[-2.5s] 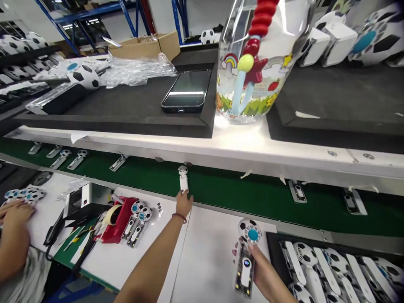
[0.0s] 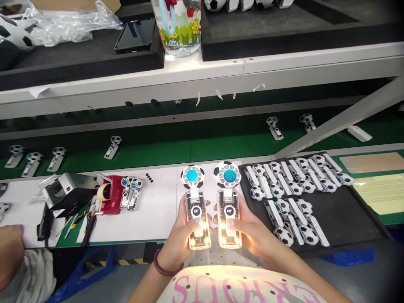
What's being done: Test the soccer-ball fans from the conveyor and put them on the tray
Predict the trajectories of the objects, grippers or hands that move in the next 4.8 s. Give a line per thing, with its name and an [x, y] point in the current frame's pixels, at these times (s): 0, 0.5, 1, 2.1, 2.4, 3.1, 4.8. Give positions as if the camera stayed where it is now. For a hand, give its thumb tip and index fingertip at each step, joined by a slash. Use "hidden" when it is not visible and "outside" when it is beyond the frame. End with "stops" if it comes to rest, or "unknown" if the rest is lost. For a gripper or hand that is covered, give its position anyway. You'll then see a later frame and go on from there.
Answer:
soccer-ball handheld fan: [229, 203] [232, 206] [233, 207] [231, 207] [230, 207] [228, 207] [243, 193]
soccer-ball handheld fan: [196, 205] [196, 208] [195, 208] [196, 210] [195, 210] hidden [185, 204]
right hand: [229, 219]/[225, 188] [231, 220]/[230, 187] [236, 221]/[231, 187] [233, 222]/[230, 190] [233, 224]/[229, 191] [233, 226]/[229, 190] [246, 216]/[244, 183]

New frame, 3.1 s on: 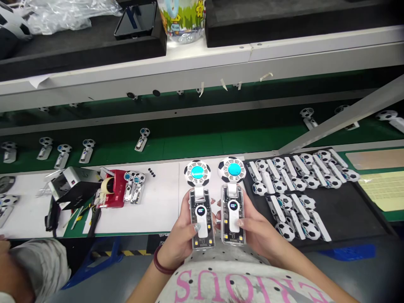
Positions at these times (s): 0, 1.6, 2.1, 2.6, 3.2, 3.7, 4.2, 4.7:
soccer-ball handheld fan: [233, 199] [249, 184] [257, 176] [261, 172] [240, 125] stops
soccer-ball handheld fan: hidden [190, 195] [180, 174] [170, 152] [248, 118] stops
soccer-ball handheld fan: [142, 140] [142, 140] [142, 140] [142, 140] [142, 140] [142, 140] [191, 99] [216, 118]
right hand: [236, 218]/[232, 184] [250, 208]/[248, 177] unknown

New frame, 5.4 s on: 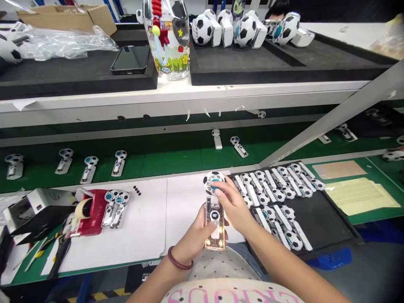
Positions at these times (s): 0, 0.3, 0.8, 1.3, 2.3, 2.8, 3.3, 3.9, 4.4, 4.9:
soccer-ball handheld fan: [215, 210] [216, 223] [221, 235] [218, 237] [205, 253] [206, 213] [206, 200] [197, 138] stops
soccer-ball handheld fan: [119, 162] [119, 162] [119, 162] [119, 162] [119, 162] [119, 162] [119, 162] [119, 162] [138, 131] [140, 123]
soccer-ball handheld fan: [89, 169] [89, 169] [89, 169] [89, 169] [89, 169] [89, 169] [89, 169] [89, 169] [134, 165] [149, 155]
left hand: [219, 219]/[217, 205] [220, 226]/[218, 212] [223, 230]/[220, 213] [223, 241]/[219, 212] [227, 254]/[218, 211] [184, 225]/[186, 213] [182, 221]/[187, 211] [159, 168]/[156, 166] [157, 166]/[151, 165] [162, 170]/[158, 168]
right hand: [217, 190]/[209, 186] [218, 194]/[208, 189] [222, 199]/[212, 192] [221, 199]/[218, 182] [217, 219]/[209, 219] unknown

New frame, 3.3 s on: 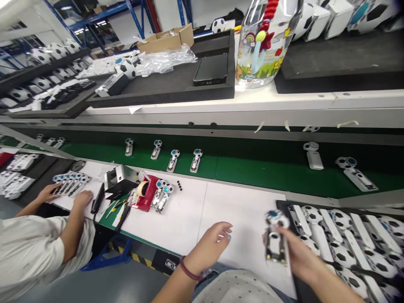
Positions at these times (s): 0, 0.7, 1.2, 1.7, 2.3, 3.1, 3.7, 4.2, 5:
soccer-ball handheld fan: [276, 236] [257, 149] stops
soccer-ball handheld fan: [196, 160] [196, 160] [200, 145] [209, 139] [279, 207] outside outside [310, 281] [327, 294]
soccer-ball handheld fan: [173, 160] [173, 160] [182, 162] [198, 157] [248, 198] [235, 257] [239, 241] [234, 234] [237, 243]
left hand: [227, 237]/[233, 228] [203, 169]/[200, 166] [201, 166]/[196, 164] [206, 172]/[202, 169] [235, 221]/[226, 192] [219, 214]/[241, 240] [239, 243]/[237, 224] [238, 245]/[229, 217] unknown
right hand: [275, 227]/[272, 228] [262, 217]/[261, 220] unknown

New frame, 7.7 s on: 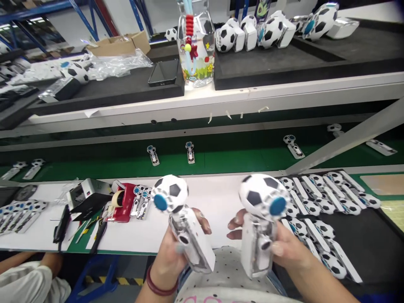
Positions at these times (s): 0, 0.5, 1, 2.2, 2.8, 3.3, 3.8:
soccer-ball handheld fan: [260, 223] [266, 197] [269, 183] [240, 152] stops
soccer-ball handheld fan: [181, 221] [158, 206] [143, 197] [184, 157] stops
soccer-ball handheld fan: [190, 152] [190, 152] [190, 152] hidden [209, 150] [221, 185] [232, 215]
soccer-ball handheld fan: [153, 155] [153, 155] [153, 155] hidden [176, 152] [192, 189] [199, 219]

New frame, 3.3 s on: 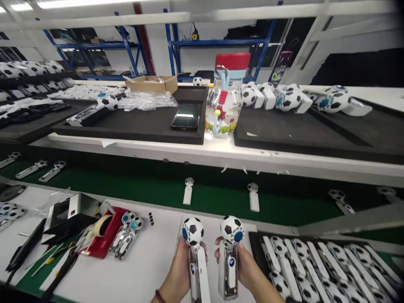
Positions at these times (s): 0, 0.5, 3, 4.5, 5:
soccer-ball handheld fan: [230, 255] outside outside outside hidden
soccer-ball handheld fan: [196, 257] [196, 301] outside outside hidden
left hand: [186, 232]/[200, 240] [184, 261]/[197, 274] outside/[187, 280] outside/[178, 297] unknown
right hand: [236, 239]/[221, 239] [247, 266]/[234, 280] outside/[242, 296] outside unknown

